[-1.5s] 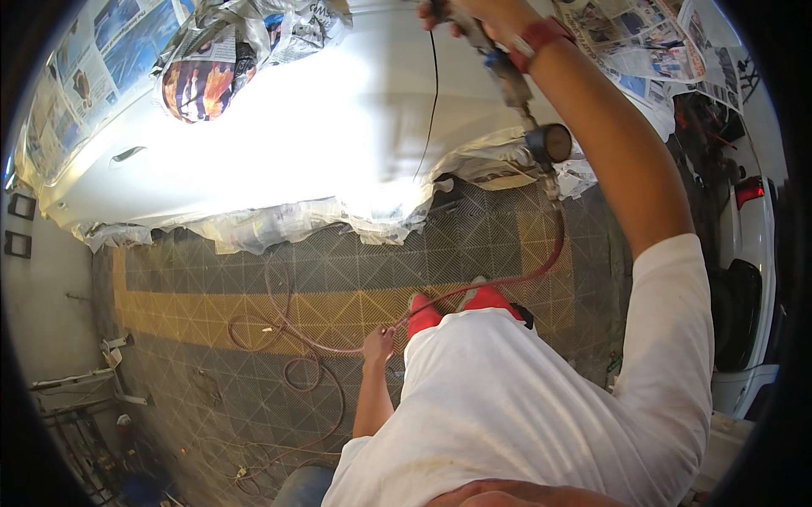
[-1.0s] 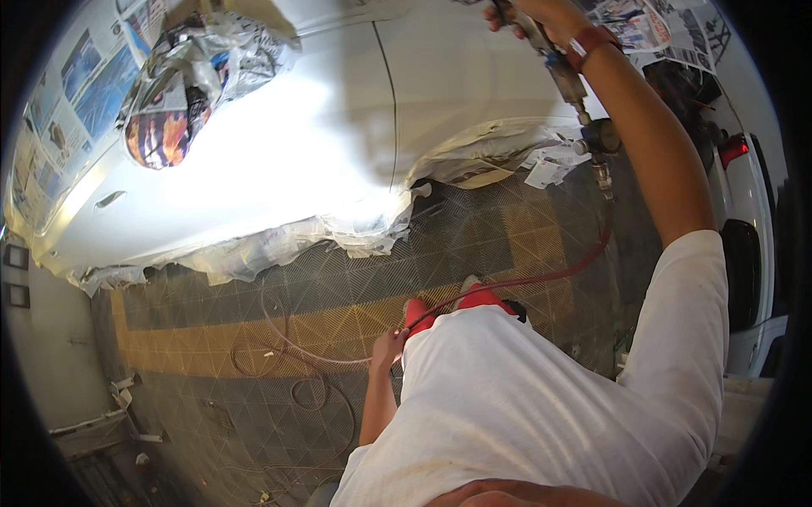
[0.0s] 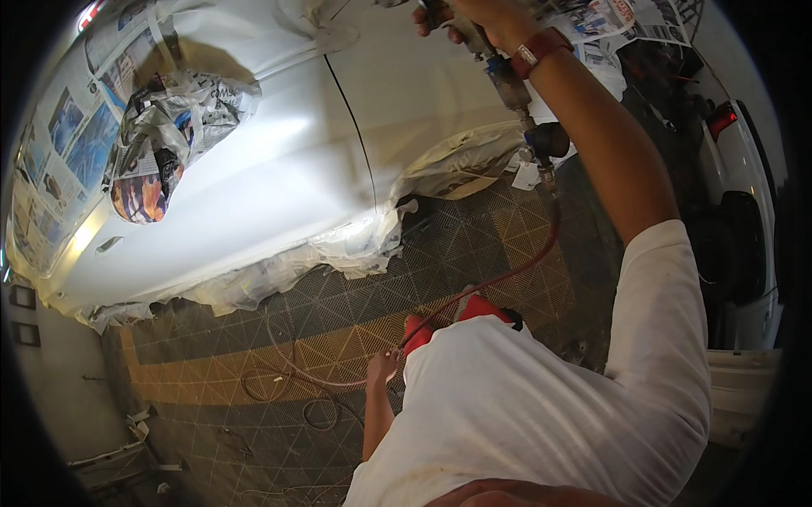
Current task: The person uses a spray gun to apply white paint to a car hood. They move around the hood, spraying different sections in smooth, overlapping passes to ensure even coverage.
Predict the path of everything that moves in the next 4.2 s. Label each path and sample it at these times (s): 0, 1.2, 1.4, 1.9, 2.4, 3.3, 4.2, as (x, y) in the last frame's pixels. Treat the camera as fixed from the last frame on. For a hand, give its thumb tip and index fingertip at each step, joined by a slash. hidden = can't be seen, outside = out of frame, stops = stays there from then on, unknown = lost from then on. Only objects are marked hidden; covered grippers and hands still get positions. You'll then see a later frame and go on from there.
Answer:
metal spray gun with paint cup: (480, 41) (494, 21) (538, 33) (500, 23) (553, 51) (589, 91) (654, 125)
red air hose: (398, 349) (400, 342) (402, 340) (400, 340) (395, 349) (403, 350) (456, 335)
left hand: (397, 350)/(390, 355) (404, 339)/(396, 344) (410, 335)/(401, 339) (404, 337)/(399, 344) (401, 344)/(392, 348) (410, 352)/(401, 357) (490, 314)/(476, 324)
right hand: outside outside outside outside outside/(521, 1) (577, 55)/(566, 70) (661, 109)/(645, 115)

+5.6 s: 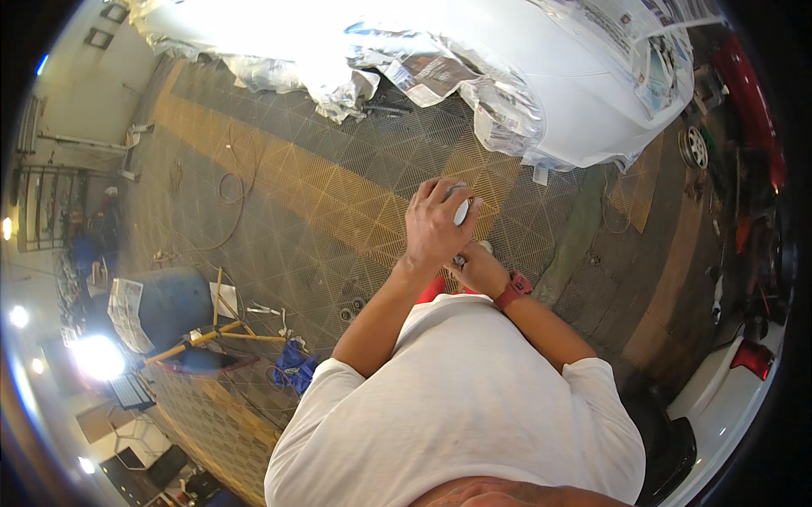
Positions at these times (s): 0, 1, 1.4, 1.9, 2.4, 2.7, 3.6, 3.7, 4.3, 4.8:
metal spray gun with paint cup: (459, 222) (425, 285) (527, 264) (626, 239) (677, 175) (634, 117) (686, 193) (678, 187) (628, 155) (666, 201)
red air hose: (317, 247) (317, 247) (317, 247) (317, 247) (536, 284) (465, 281) (406, 303) (401, 306) (387, 327) (400, 316)
left hand: (478, 204)/(471, 193) (451, 280)/(443, 266) (559, 264)/(557, 254) (654, 247)/(659, 231) (587, 281)/(577, 264) (487, 281)/(480, 280) (437, 302)/(423, 304) (431, 304)/(416, 307) (415, 321)/(402, 330) (432, 310)/(416, 317)
right hand: (442, 262)/(442, 253) (413, 319)/(417, 297) (496, 292)/(496, 274) (586, 261)/(588, 244) (685, 172)/(660, 166) (653, 107)/(619, 108) (695, 183)/(677, 183) (688, 180)/(669, 179) (638, 152)/(613, 152) (673, 195)/(655, 195)

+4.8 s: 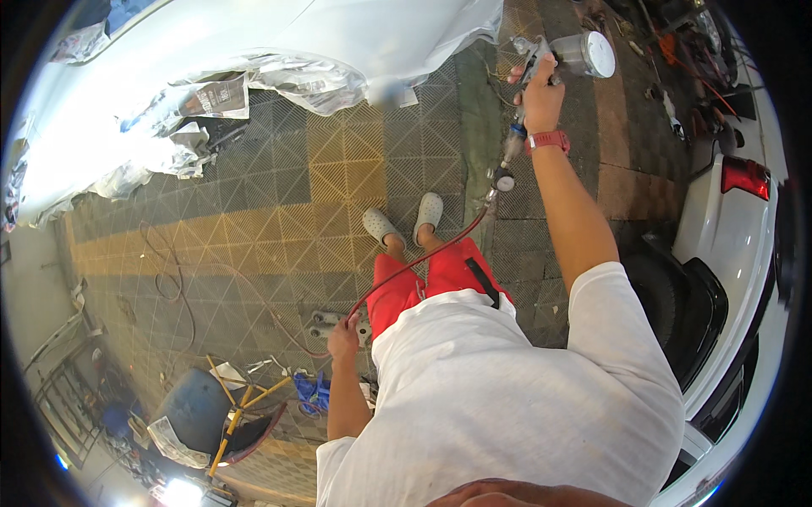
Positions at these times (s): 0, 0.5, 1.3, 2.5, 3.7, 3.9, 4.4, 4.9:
metal spray gun with paint cup: (539, 66) (356, 90) (504, 84) (447, 101) (399, 120) (417, 113) (439, 113) (451, 111)
red air hose: (350, 316) (348, 347) (369, 328) (381, 347) (389, 343) (397, 341) (393, 343) (407, 336)
left hand: (355, 315)/(349, 326) (350, 344)/(346, 354) (375, 323)/(369, 334) (385, 334)/(378, 345) (392, 327)/(383, 335) (401, 322)/(393, 331) (393, 322)/(386, 332) (411, 311)/(403, 320)
right hand: (545, 55)/(521, 65) (345, 99)/(344, 97) (503, 81)/(486, 90) (443, 105)/(431, 109) (400, 132)/(393, 131) (419, 123)/(411, 128) (434, 121)/(427, 126) (448, 115)/(442, 119)

